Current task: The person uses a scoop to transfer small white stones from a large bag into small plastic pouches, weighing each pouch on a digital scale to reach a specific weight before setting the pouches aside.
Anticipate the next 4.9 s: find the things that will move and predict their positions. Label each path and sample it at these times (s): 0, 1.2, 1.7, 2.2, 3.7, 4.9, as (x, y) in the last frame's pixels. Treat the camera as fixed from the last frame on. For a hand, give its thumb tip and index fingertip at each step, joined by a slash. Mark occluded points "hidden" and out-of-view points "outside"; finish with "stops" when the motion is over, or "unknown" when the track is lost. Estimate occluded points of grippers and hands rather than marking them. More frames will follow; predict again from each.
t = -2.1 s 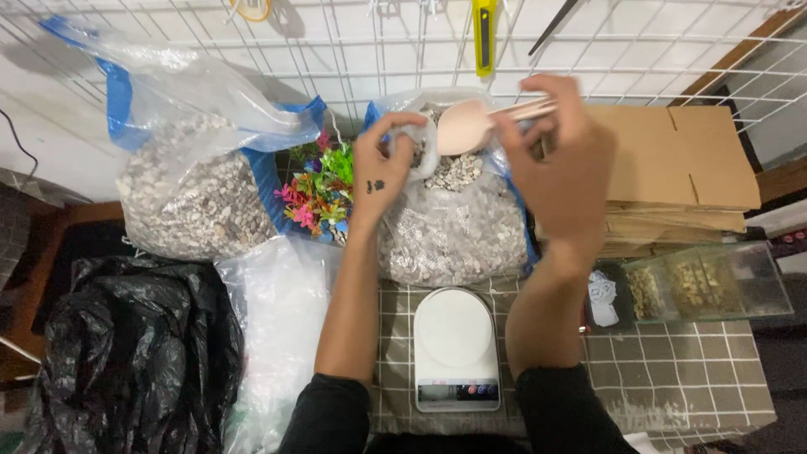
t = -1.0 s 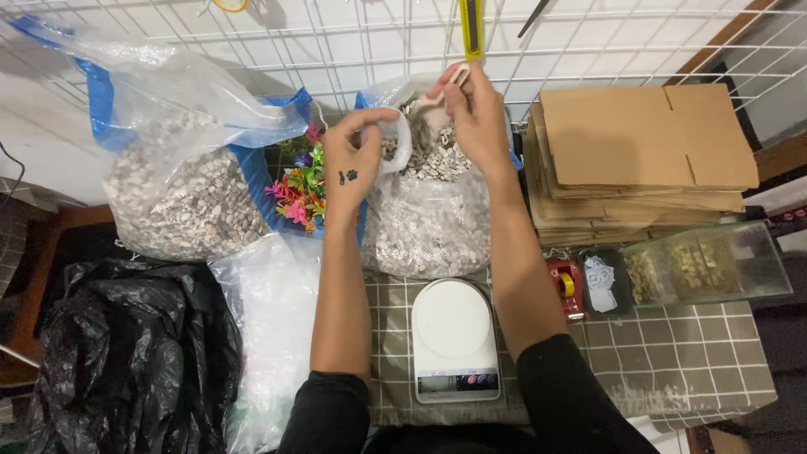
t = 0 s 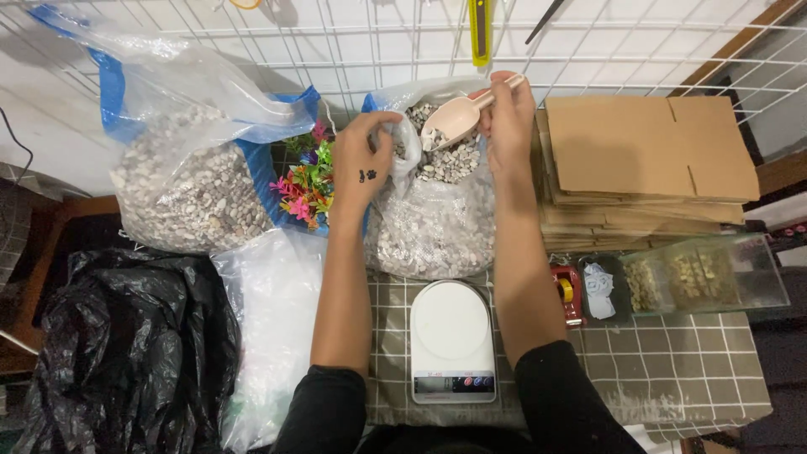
pale pink plastic scoop: (462, 115) (487, 121) (476, 131) (448, 145) (449, 144) (460, 146)
small clear plastic pouch: (401, 149) (391, 150) (375, 144) (370, 142) (369, 143) (380, 145)
left hand: (382, 130)/(402, 119) (372, 126)/(398, 122) (355, 120)/(376, 112) (350, 111)/(370, 107) (347, 111)/(371, 111) (364, 115)/(384, 112)
right hand: (495, 83)/(493, 81) (498, 81)/(497, 71) (481, 101)/(483, 76) (450, 108)/(455, 106) (455, 101)/(452, 92) (456, 119)/(456, 110)

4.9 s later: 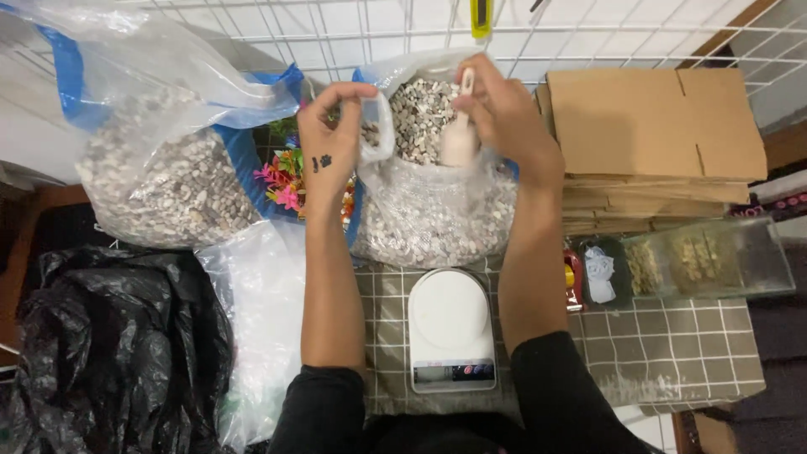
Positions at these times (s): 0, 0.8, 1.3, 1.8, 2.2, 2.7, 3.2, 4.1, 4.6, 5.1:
pale pink plastic scoop: (460, 130) (428, 114) (491, 117) (462, 126) (473, 109) (466, 108) (461, 113) (452, 84) (434, 92) (465, 98)
small clear plastic pouch: (373, 130) (384, 160) (396, 154) (391, 151) (389, 137) (388, 129) (390, 137) (394, 133) (396, 127) (392, 138)
left hand: (355, 97)/(377, 94) (381, 154)/(392, 152) (406, 148)/(383, 151) (365, 149)/(395, 157) (381, 157)/(392, 120) (373, 127)/(397, 116) (380, 144)/(388, 117) (396, 142)/(403, 91) (392, 139)/(401, 92) (378, 147)/(397, 104)
right hand: (455, 100)/(456, 90) (428, 92)/(435, 64) (506, 63)/(517, 70) (470, 79)/(474, 79) (498, 93)/(491, 72) (492, 75)/(487, 57) (489, 82)/(493, 56) (502, 48)/(514, 30) (470, 60)/(462, 48) (505, 71)/(504, 62)

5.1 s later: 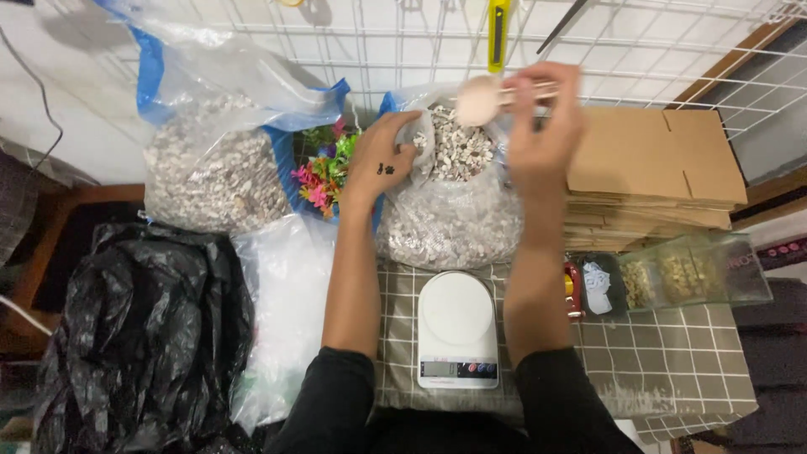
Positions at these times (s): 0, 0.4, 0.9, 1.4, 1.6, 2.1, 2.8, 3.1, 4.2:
pale pink plastic scoop: (487, 100) (503, 130) (498, 158) (477, 123) (481, 159) (484, 141) (444, 123) (502, 128) (474, 140)
small clear plastic pouch: (417, 143) (415, 145) (422, 148) (427, 153) (425, 153) (416, 148) (420, 151) (421, 153) (428, 156)
left hand: (405, 149)/(424, 114) (408, 153)/(422, 124) (399, 149)/(426, 126) (403, 158)/(431, 135) (410, 148)/(430, 134) (410, 146)/(419, 129) (401, 131)/(414, 118) (403, 133)/(416, 122) (412, 147)/(427, 145)
right hand: (519, 79)/(518, 73) (530, 112)/(533, 104) (503, 152)/(517, 158) (490, 141)/(489, 135) (500, 166)/(497, 161) (503, 153)/(503, 143) (463, 144)/(450, 132) (513, 131)/(512, 124) (497, 137)/(493, 141)

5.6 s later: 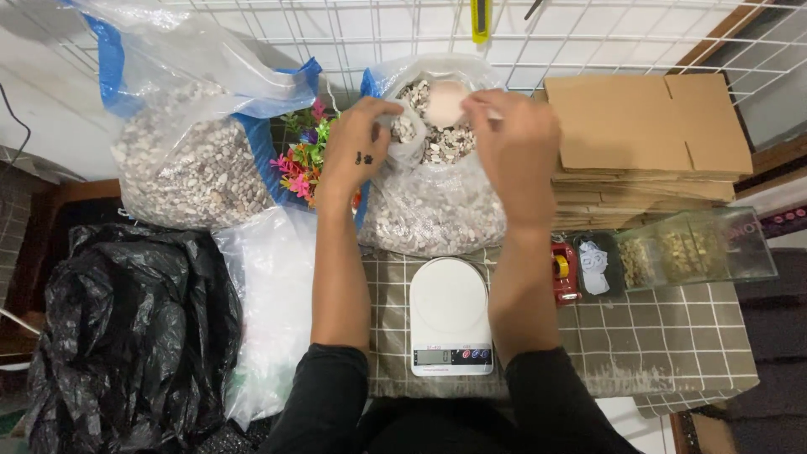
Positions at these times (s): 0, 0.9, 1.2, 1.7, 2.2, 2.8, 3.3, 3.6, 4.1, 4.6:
pale pink plastic scoop: (454, 105) (437, 115) (491, 106) (473, 133) (457, 124) (463, 111) (433, 115) (437, 117) (434, 117) (477, 142)
small clear plastic pouch: (403, 135) (385, 130) (401, 134) (402, 142) (404, 138) (405, 136) (401, 143) (402, 144) (400, 144) (395, 138)
left hand: (383, 130)/(407, 116) (354, 113)/(384, 100) (374, 118)/(408, 105) (379, 133)/(397, 125) (386, 129)/(409, 110) (385, 126)/(405, 99) (386, 126)/(403, 102) (386, 124)/(403, 99) (384, 126)/(403, 100) (372, 137)/(394, 109)
right hand: (463, 100)/(469, 100) (461, 127)/(445, 110) (517, 106)/(506, 103) (494, 128)/(482, 134) (482, 119)/(477, 126) (481, 114)/(488, 108) (444, 117)/(453, 112) (448, 114)/(457, 113) (436, 118)/(448, 112) (478, 129)/(505, 126)

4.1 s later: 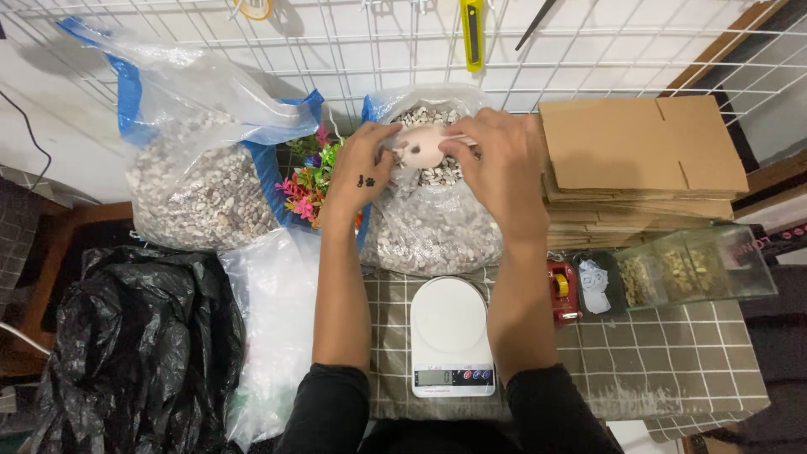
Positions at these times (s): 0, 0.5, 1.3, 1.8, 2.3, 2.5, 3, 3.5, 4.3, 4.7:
pale pink plastic scoop: (430, 144) (474, 165) (466, 140) (432, 139) (488, 135) (502, 135) (474, 141) (472, 128) (473, 152) (457, 152)
left hand: (385, 151)/(403, 127) (373, 162)/(394, 136) (377, 158)/(399, 132) (379, 151)/(398, 130) (377, 148)/(396, 129) (378, 147)/(398, 129) (374, 149)/(396, 130) (377, 144)/(397, 128) (371, 151)/(396, 140) (368, 153)/(392, 146)
right hand: (433, 145)/(443, 139) (474, 154)/(500, 150) (482, 125)/(483, 121) (442, 131)/(444, 130) (500, 124)/(504, 126) (517, 124)/(524, 125) (482, 131)/(492, 133) (499, 115)/(501, 121) (471, 136)/(495, 139) (473, 132)/(472, 133)

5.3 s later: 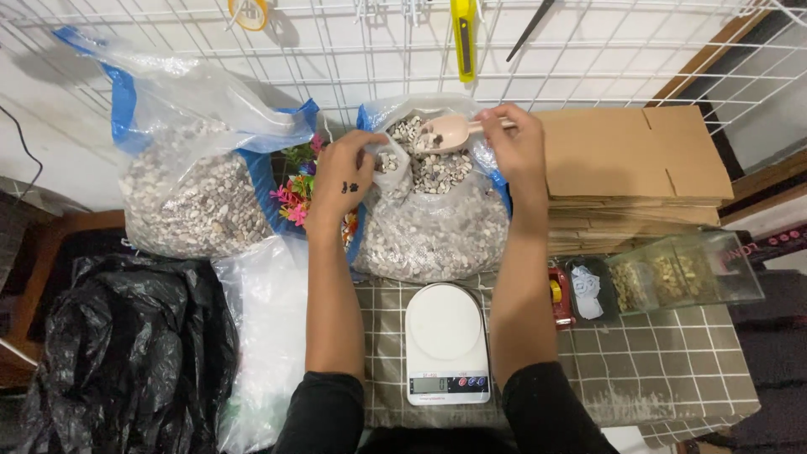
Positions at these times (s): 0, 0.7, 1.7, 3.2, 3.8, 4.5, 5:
pale pink plastic scoop: (454, 131) (419, 139) (472, 194) (483, 273) (483, 225) (482, 186) (481, 300)
small clear plastic pouch: (391, 170) (392, 169) (433, 208) (439, 338) (444, 332) (442, 335) (442, 317)
left hand: (364, 153)/(388, 141) (368, 150)/(390, 136) (404, 198)/(441, 186) (410, 367)/(427, 340) (383, 284)/(411, 269) (453, 336)/(465, 325) (441, 304)/(445, 292)
right hand: (483, 113)/(478, 116) (427, 127)/(433, 129) (491, 224)/(497, 195) (504, 355)/(497, 323) (514, 239)/(508, 232) (498, 210)/(493, 200) (502, 334)/(499, 300)

